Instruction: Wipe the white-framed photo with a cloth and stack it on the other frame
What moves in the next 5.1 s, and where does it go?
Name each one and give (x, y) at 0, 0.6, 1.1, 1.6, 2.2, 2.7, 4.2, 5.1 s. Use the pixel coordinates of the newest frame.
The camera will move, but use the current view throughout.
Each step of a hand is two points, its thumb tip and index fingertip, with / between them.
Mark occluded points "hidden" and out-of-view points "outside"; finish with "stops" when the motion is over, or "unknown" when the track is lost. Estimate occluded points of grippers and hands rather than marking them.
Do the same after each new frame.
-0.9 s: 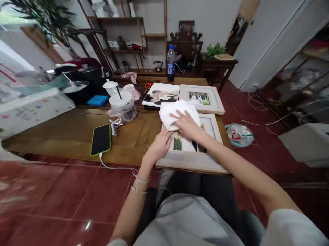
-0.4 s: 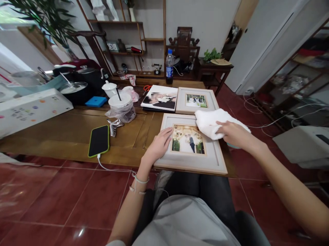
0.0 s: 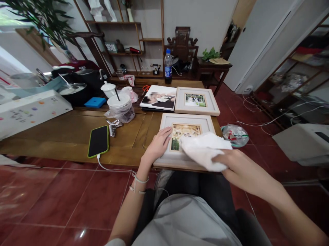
white cloth: (206, 149) (211, 152) (244, 129) (208, 120) (210, 155) (206, 127) (203, 118) (201, 137)
right hand: (226, 166)/(208, 163) (209, 170)/(201, 171) (249, 131)/(249, 131) (208, 132)/(197, 128) (217, 177)/(198, 172) (207, 140)/(195, 131) (203, 129)/(192, 123) (207, 155)/(192, 147)

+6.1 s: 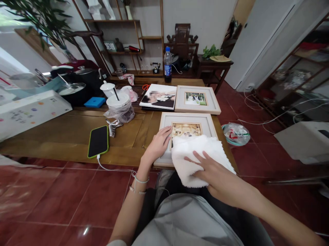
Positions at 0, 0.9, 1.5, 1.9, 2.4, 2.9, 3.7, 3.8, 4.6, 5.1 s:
white cloth: (200, 159) (197, 132) (198, 138) (198, 119) (196, 156) (196, 117) (211, 100) (212, 95) (197, 155) (179, 117)
right hand: (215, 183)/(190, 177) (202, 148)/(184, 144) (209, 157)/(191, 149) (200, 132)/(184, 129) (209, 176)/(184, 172) (196, 129)/(182, 126) (217, 123)/(205, 114) (209, 119)/(194, 110) (224, 162)/(200, 164) (184, 125)/(168, 123)

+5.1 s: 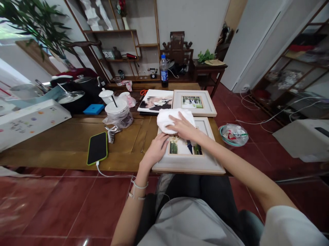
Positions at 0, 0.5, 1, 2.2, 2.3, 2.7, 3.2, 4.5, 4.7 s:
white cloth: (175, 121) (209, 120) (187, 156) (203, 123) (204, 132) (202, 158) (199, 122) (195, 148) (197, 165)
right hand: (181, 128)/(166, 127) (217, 130)/(200, 126) (175, 169)/(173, 168) (202, 137)/(191, 131) (206, 147)/(192, 141) (216, 180)/(192, 168) (200, 136)/(187, 128) (205, 167)/(182, 162) (221, 183)/(188, 181)

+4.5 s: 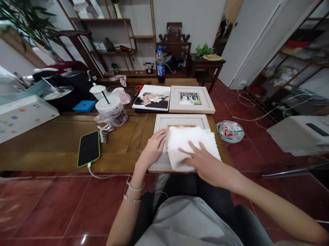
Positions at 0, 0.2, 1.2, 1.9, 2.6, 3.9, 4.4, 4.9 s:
white cloth: (192, 147) (195, 165) (205, 149) (175, 122) (211, 112) (201, 120) (202, 148) (198, 123)
right hand: (203, 166)/(180, 161) (220, 184)/(186, 182) (213, 170)/(192, 168) (181, 130)/(166, 128) (222, 125)/(211, 116) (206, 134)/(193, 124) (211, 167)/(188, 160) (200, 137)/(188, 127)

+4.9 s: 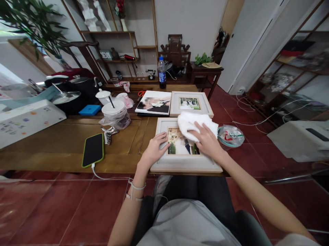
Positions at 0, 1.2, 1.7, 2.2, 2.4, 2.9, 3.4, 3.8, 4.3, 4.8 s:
white cloth: (197, 126) (194, 121) (197, 163) (194, 120) (191, 127) (190, 170) (192, 118) (196, 155) (191, 117) (188, 159)
left hand: (170, 144)/(170, 140) (170, 144)/(170, 135) (168, 142)/(170, 135) (167, 141)/(170, 136) (167, 141)/(170, 136) (167, 141)/(169, 135) (167, 141)/(170, 135) (167, 141)/(170, 135) (155, 135)/(156, 126) (155, 135)/(153, 130)
right hand: (200, 140)/(188, 130) (194, 134)/(179, 127) (214, 184)/(187, 179) (196, 132)/(181, 124) (194, 141)/(177, 135) (213, 191)/(181, 187) (194, 131)/(178, 123) (210, 175)/(184, 173) (192, 130)/(178, 118) (205, 179)/(182, 183)

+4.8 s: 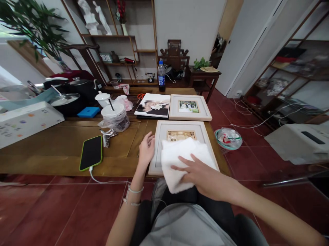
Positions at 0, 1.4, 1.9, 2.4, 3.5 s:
white cloth: (187, 162) (207, 158) (217, 162) (220, 165) (220, 165)
white-framed wedding photo: (182, 146) (183, 147) (169, 104) (192, 98) (190, 100)
left hand: (154, 138)/(152, 132) (162, 142)/(161, 143) (140, 109)/(143, 108) (178, 99)/(174, 100) (145, 104)/(140, 106)
right hand: (204, 182)/(181, 187) (235, 174)/(212, 165) (224, 174)/(218, 176) (210, 107)/(210, 111) (211, 124)/(208, 124)

